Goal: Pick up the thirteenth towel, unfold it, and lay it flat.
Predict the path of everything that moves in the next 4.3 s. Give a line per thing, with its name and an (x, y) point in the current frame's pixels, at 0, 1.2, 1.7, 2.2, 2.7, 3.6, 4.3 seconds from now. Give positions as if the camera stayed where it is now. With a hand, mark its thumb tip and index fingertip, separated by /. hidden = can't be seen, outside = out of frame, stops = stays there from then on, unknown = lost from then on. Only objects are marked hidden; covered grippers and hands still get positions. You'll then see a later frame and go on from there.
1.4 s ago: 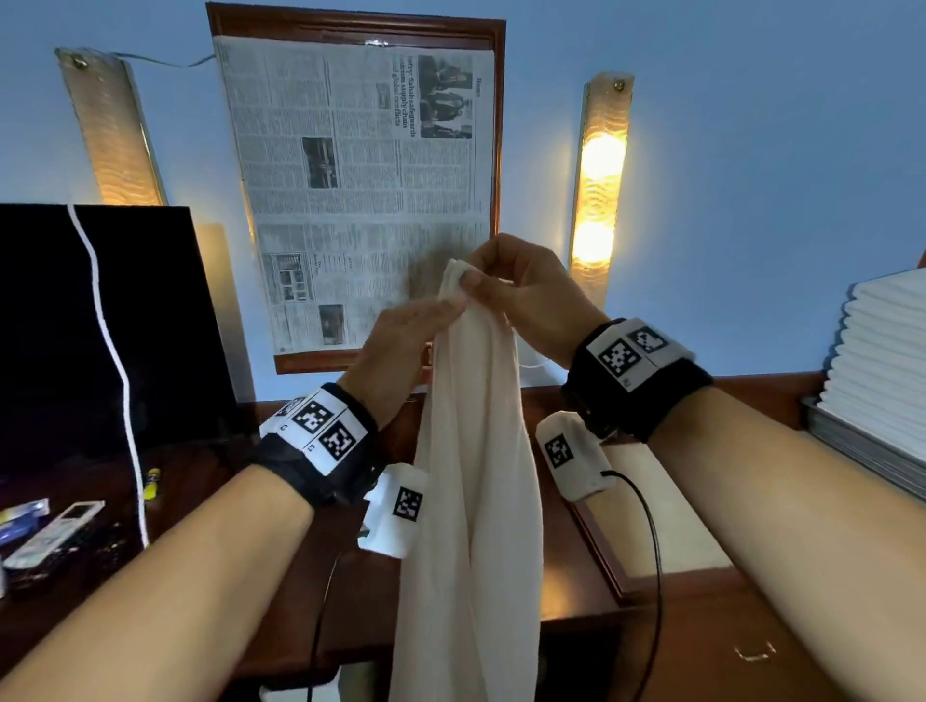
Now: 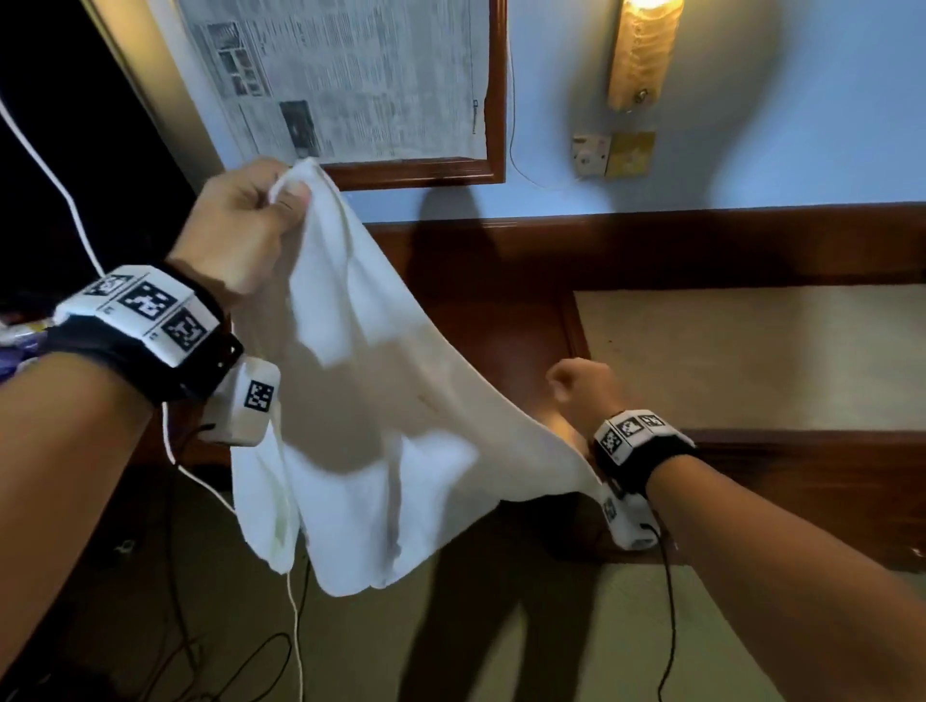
white hotel towel: (373, 405) (362, 383) (334, 411) (332, 408) (406, 359) (375, 402) (332, 328)
left hand: (301, 179)/(293, 218) (286, 163)/(266, 204) (222, 182)/(214, 213) (386, 234)/(372, 247) (362, 273)/(362, 284) (368, 248)/(373, 250) (247, 329)/(241, 326)
right hand: (557, 390)/(550, 388) (485, 428)/(490, 438) (606, 558)/(621, 564) (362, 236)/(382, 243) (383, 79)/(379, 91) (403, 278)/(403, 284) (315, 120)/(321, 143)

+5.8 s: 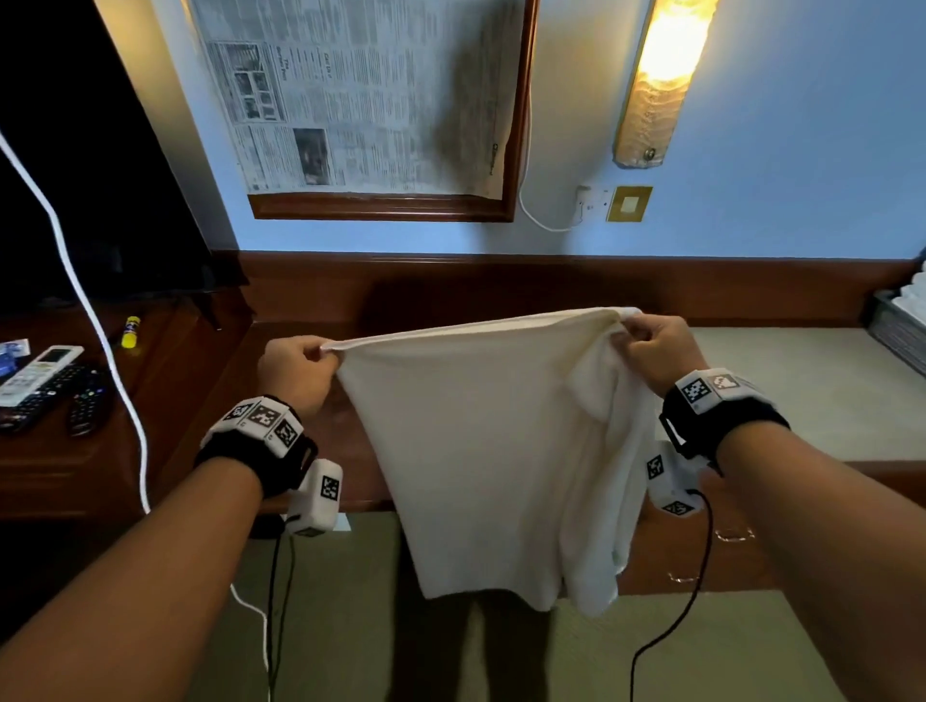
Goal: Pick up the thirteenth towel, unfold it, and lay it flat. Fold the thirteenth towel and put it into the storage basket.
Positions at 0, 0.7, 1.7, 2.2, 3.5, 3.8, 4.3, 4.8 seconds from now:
white hotel towel: (499, 449) (466, 508) (417, 389) (434, 403) (421, 393) (422, 393) (420, 387) (419, 394)
left hand: (333, 347)/(336, 345) (216, 428)/(232, 437) (204, 303)/(207, 304) (353, 361)/(339, 351) (373, 414)/(357, 393) (370, 425)/(352, 402) (370, 438)/(351, 421) (317, 484)/(300, 463)
right hand: (613, 334)/(605, 334) (682, 446)/(677, 446) (615, 316)/(611, 298) (528, 370)/(535, 364) (497, 410)/(511, 391) (500, 416)/(514, 396) (497, 440)/(512, 419) (502, 469)/(515, 443)

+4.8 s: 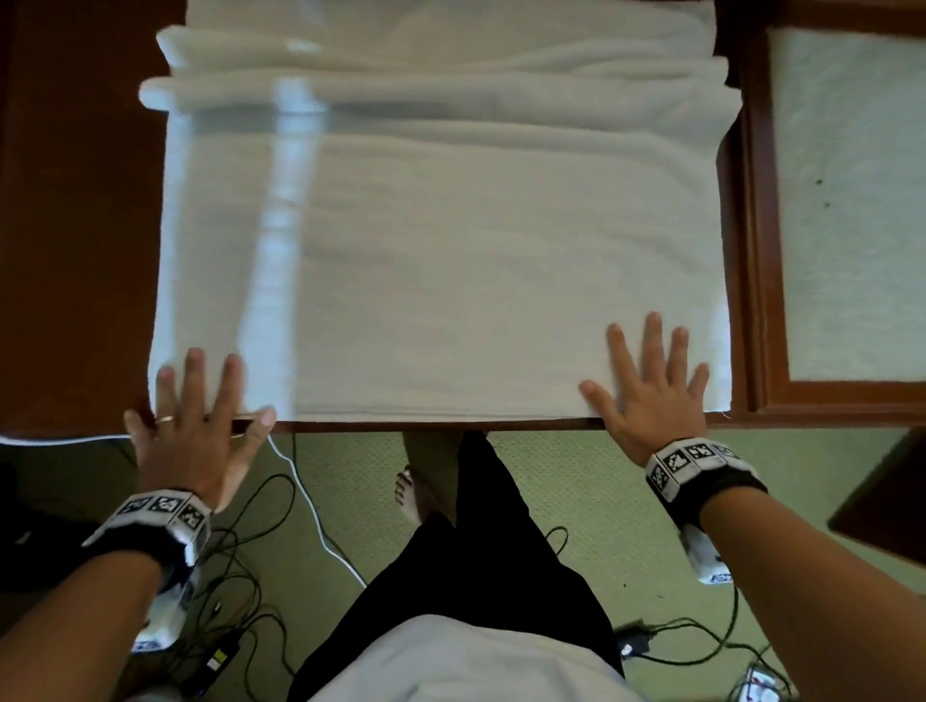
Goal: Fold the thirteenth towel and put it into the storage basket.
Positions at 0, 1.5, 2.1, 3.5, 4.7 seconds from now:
white hotel towel: (441, 224) (441, 253) (459, 259) (438, 226) (438, 226)
left hand: (267, 412)/(230, 358) (238, 447)/(263, 408) (180, 340)/(206, 356) (407, 351)/(386, 293) (378, 348)/(356, 289)
right hand: (586, 382)/(613, 329) (684, 425)/(664, 411) (735, 340)/(718, 342) (444, 351)/(450, 295) (487, 316)/(494, 266)

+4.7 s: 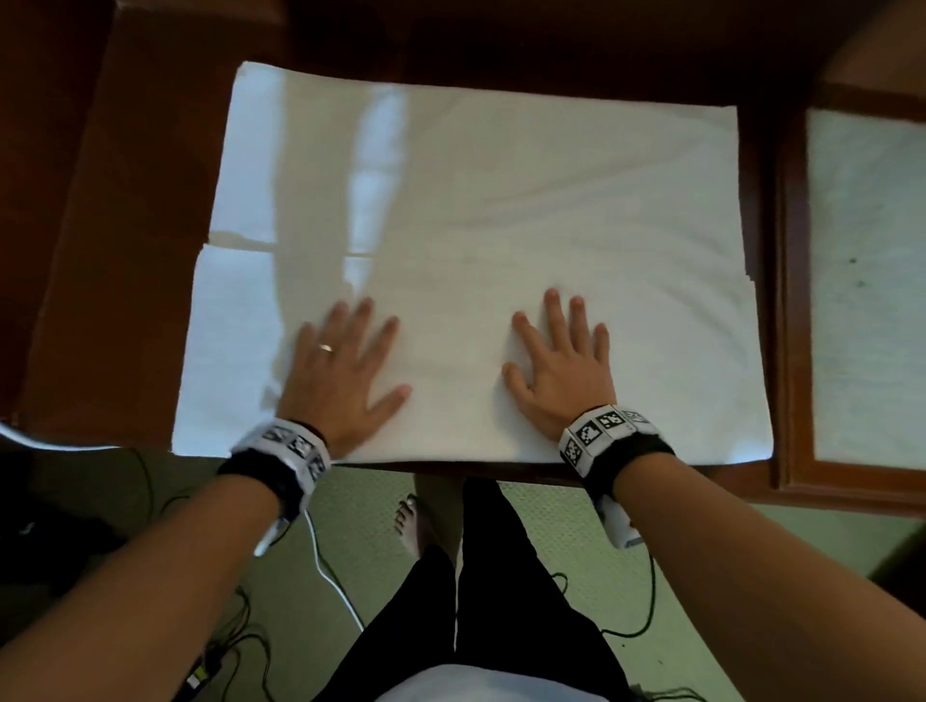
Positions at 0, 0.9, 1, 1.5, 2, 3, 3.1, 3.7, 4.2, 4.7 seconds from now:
white hotel towel: (477, 275) (477, 275) (477, 275) (476, 326) (470, 326) (484, 293) (483, 293) (485, 354) (454, 397) (477, 292)
left hand: (402, 388)/(385, 327) (431, 410)/(411, 346) (413, 424)/(399, 360) (347, 404)/(318, 384) (390, 249)/(370, 241) (368, 155)/(375, 112) (366, 154)/(368, 130) (319, 214)/(278, 215) (303, 453)/(306, 413) (312, 359)/(342, 313)
right hand: (511, 366)/(522, 316) (623, 341)/(657, 298) (562, 394)/(579, 340) (577, 434)/(589, 402) (609, 290)/(612, 277) (651, 166)/(645, 131) (652, 168)/(649, 141) (721, 228)/(725, 233) (675, 503)/(665, 463) (691, 378)/(678, 331)

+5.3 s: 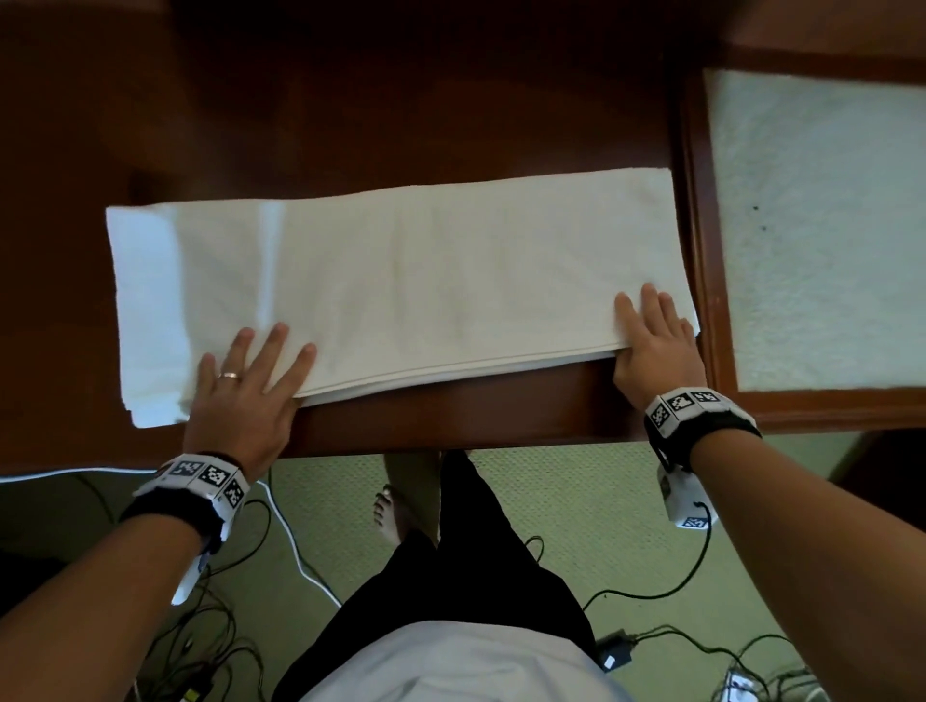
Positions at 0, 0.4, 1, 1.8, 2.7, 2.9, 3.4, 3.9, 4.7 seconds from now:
white hotel towel: (405, 287) (394, 295) (394, 295) (394, 295) (394, 295) (394, 295) (394, 295) (378, 304) (533, 191)
left hand: (295, 399)/(304, 352) (311, 403)/(308, 353) (277, 423)/(267, 363) (273, 382)/(242, 324) (370, 331)/(328, 280) (387, 323)/(348, 271) (368, 319)/(326, 266) (378, 363)/(363, 310) (384, 305)/(380, 280)
right hand: (634, 350)/(626, 298) (662, 368)/(653, 311) (508, 369)/(487, 329) (436, 370)/(435, 317) (569, 268)/(590, 230) (518, 269)/(528, 220) (609, 354)/(630, 316) (638, 324)/(661, 314) (729, 44)/(747, 19)

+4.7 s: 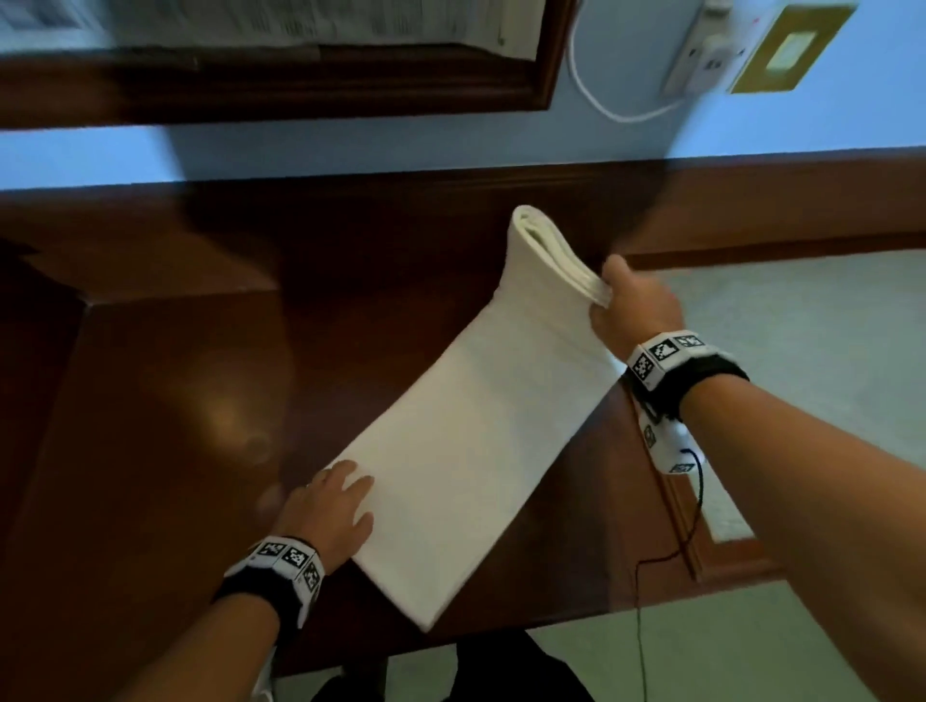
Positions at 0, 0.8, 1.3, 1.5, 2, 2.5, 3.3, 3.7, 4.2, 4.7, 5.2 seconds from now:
white hotel towel: (477, 420) (451, 471) (465, 465) (464, 472) (458, 486) (459, 483) (466, 481) (461, 489) (533, 528) outside outside
left hand: (374, 510)/(371, 482) (348, 531)/(386, 489) (369, 522)/(380, 506) (360, 533)/(371, 517) (336, 575)/(352, 557) (395, 534)/(411, 470) (428, 450)/(396, 401) (421, 530)/(393, 515) (507, 525)/(480, 472) outside outside
right hand: (600, 300)/(606, 287) (493, 559)/(475, 520) (502, 589)/(500, 562) (500, 604)/(501, 575) (493, 653)/(486, 632) (475, 570)/(512, 526) (523, 498)/(562, 471) (482, 557)/(519, 568) (602, 578)/(629, 589) outside outside

